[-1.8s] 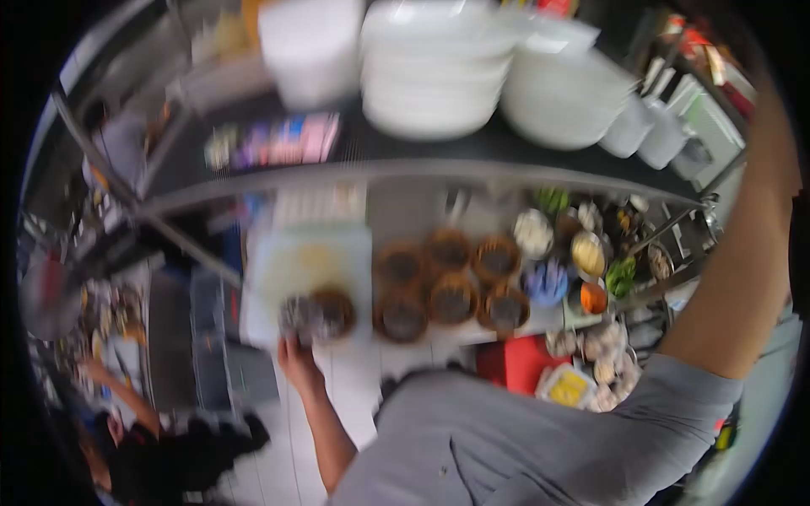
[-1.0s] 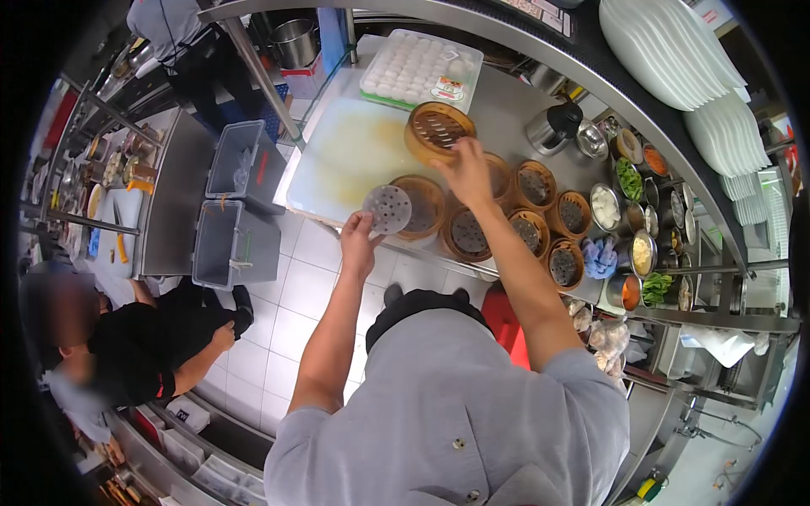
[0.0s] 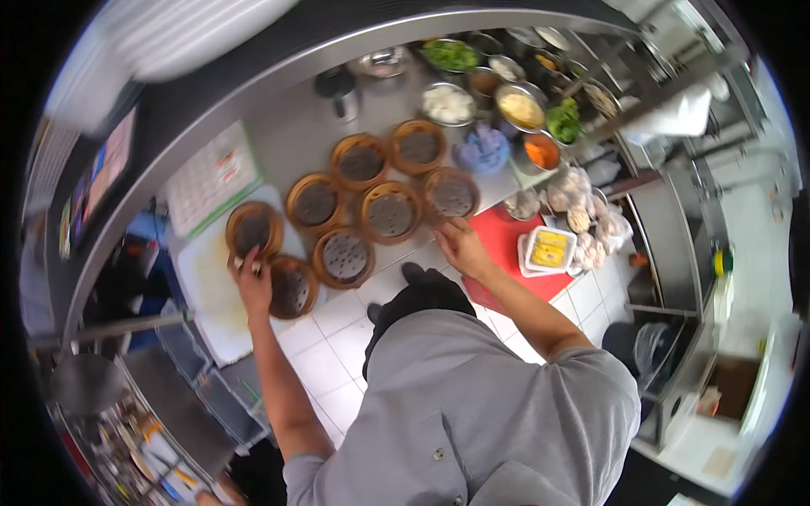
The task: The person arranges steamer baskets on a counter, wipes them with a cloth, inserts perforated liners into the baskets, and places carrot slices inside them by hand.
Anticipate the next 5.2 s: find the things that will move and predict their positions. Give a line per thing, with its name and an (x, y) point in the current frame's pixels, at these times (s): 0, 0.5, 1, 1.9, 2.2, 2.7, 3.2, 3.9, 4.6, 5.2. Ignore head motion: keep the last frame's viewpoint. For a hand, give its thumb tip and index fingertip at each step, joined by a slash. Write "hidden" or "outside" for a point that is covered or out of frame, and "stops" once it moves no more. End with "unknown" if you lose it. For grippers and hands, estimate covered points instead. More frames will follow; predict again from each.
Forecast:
stack of carrot slices: hidden hidden hidden (419, 221) (386, 242) (373, 249) (356, 259) (359, 272) (372, 245) (378, 234)
left hand: (267, 262)/(257, 247) (287, 268)/(277, 260) (351, 252)/(344, 245) (402, 218)/(411, 213) (381, 238)/(386, 232) (377, 244)/(376, 240) (365, 250)/(363, 245) (362, 267)/(360, 260) (369, 245)/(372, 242) (385, 233)/(377, 226)
right hand: (440, 236)/(438, 231) (540, 151)/(541, 149) (526, 153)/(528, 150) (421, 212)/(422, 205) (403, 211)/(402, 207) (385, 232)/(381, 230) (388, 212)/(386, 212) (387, 198)/(386, 192) (384, 228)/(382, 226) (400, 218)/(394, 215)

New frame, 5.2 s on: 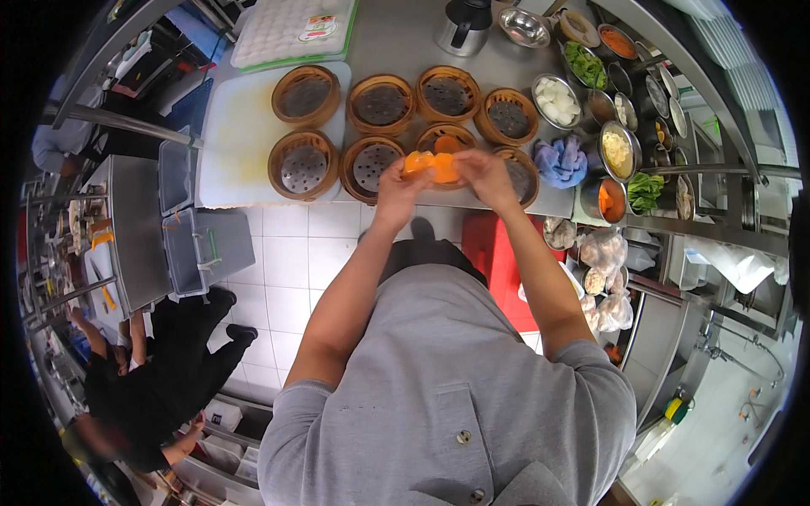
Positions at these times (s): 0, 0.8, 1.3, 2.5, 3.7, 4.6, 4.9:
stack of carrot slices: (428, 166) (418, 163) (465, 167) (482, 172) (499, 183) stops
left hand: (434, 169)/(430, 159) (421, 165)/(419, 158) (472, 171)/(475, 165) (499, 169)/(492, 163) (568, 153)/(566, 143) (523, 108)/(518, 105) (550, 117)/(544, 110)
right hand: (456, 165)/(452, 159) (463, 158)/(467, 147) (510, 186)/(512, 178) (515, 173)/(517, 170) (625, 202)/(625, 197) (568, 156)/(562, 154) (566, 158)/(564, 158)

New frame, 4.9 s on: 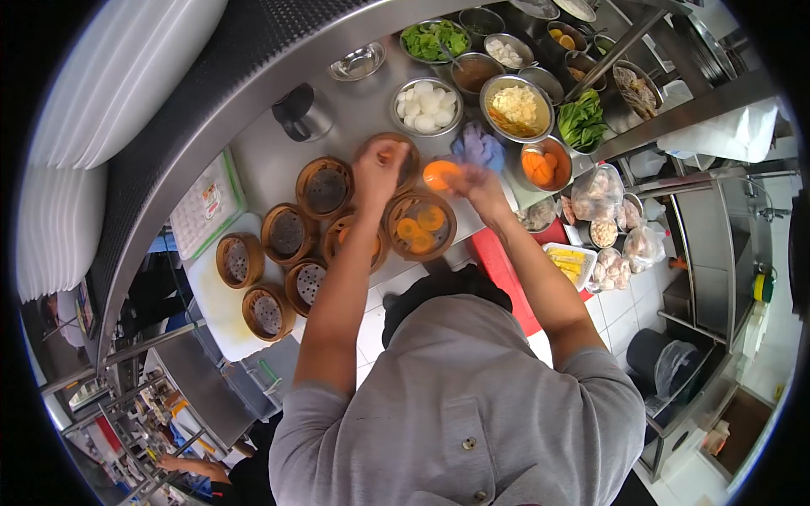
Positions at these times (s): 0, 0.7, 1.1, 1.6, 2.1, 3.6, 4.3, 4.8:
stack of carrot slices: (440, 175) (437, 161) (444, 172) (431, 169) (335, 183) (321, 191) stops
left hand: (402, 150)/(395, 146) (401, 163)/(391, 163) (394, 164)/(387, 155) (388, 165)/(388, 149) (318, 191)/(314, 191) (307, 208)/(303, 201) (298, 243)/(295, 236) (357, 224)/(358, 207)
right hand: (445, 176)/(446, 175) (442, 158)/(444, 161) (450, 168)/(452, 170) (435, 165)/(437, 167) (341, 178)/(347, 180) (547, 161)/(551, 169) (532, 160)/(538, 153) (547, 160)/(543, 158)

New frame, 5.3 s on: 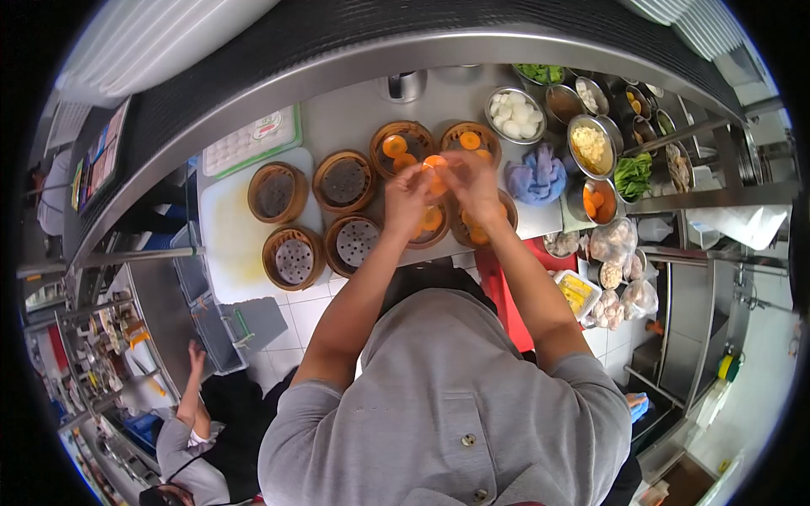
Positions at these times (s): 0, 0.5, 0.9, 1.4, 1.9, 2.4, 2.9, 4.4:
stack of carrot slices: (434, 172) (381, 171) (341, 187) (311, 203) (292, 218) (291, 209) (287, 206) (276, 210)
left hand: (431, 171)/(435, 167) (383, 170)/(386, 165) (354, 184)/(349, 173) (325, 199)/(326, 192) (303, 208)/(303, 201) (304, 203)/(309, 195) (292, 199)/(300, 195) (279, 198)/(286, 196)
right hand: (444, 168)/(447, 155) (400, 157)/(403, 153) (409, 140)/(413, 135) (329, 185)/(331, 179) (327, 182)/(329, 178) (311, 192)/(312, 189) (314, 184)/(313, 180) (337, 191)/(342, 179)

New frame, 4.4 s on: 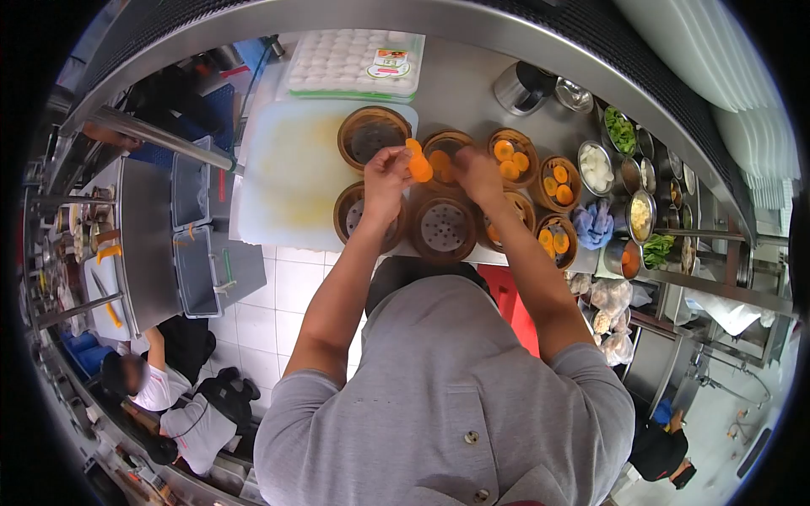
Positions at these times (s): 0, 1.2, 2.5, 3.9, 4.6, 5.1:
stack of carrot slices: (418, 162) (438, 179) (440, 229) stops
stack of carrot slices: hidden hidden hidden hidden (512, 231) (325, 255)
left hand: (408, 150)/(410, 151) (433, 172)/(434, 168) (435, 230)/(439, 221) (556, 284)/(555, 274) (504, 239)/(503, 233) (322, 258)/(322, 254)
right hand: (451, 169)/(457, 160) (449, 167)/(446, 167) (452, 220)/(456, 215) (630, 268)/(628, 256) (526, 226)/(519, 223) (353, 242)/(347, 230)

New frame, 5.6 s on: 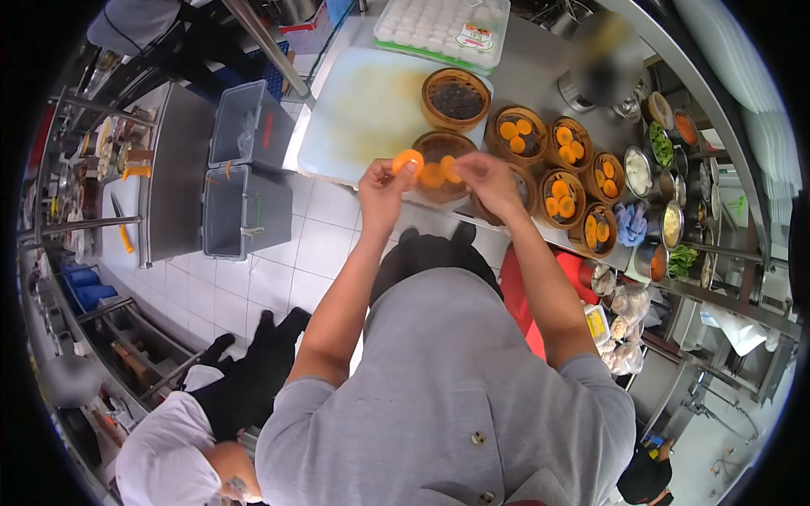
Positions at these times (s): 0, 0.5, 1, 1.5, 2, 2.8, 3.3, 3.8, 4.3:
stack of carrot slices: (408, 164) (417, 165) (408, 155) (431, 128) (445, 83) (455, 102) stops
single carrot slice: hidden hidden hidden hidden hidden hidden hidden (582, 168) (472, 93)
left hand: (416, 170)/(413, 168) (410, 165)/(412, 163) (404, 155)/(407, 156) (424, 132)/(422, 134) (450, 82)/(447, 82) (486, 97)/(467, 92) (536, 164)/(522, 158) (537, 232)/(533, 221) (298, 306)/(294, 301)
right hand: (451, 169)/(450, 166) (450, 164)/(454, 156) (445, 157)/(450, 151) (445, 125)/(444, 127) (465, 109)/(469, 107) (665, 266)/(664, 265) (659, 270)/(657, 267) (597, 172)/(597, 166) (467, 86)/(473, 80)

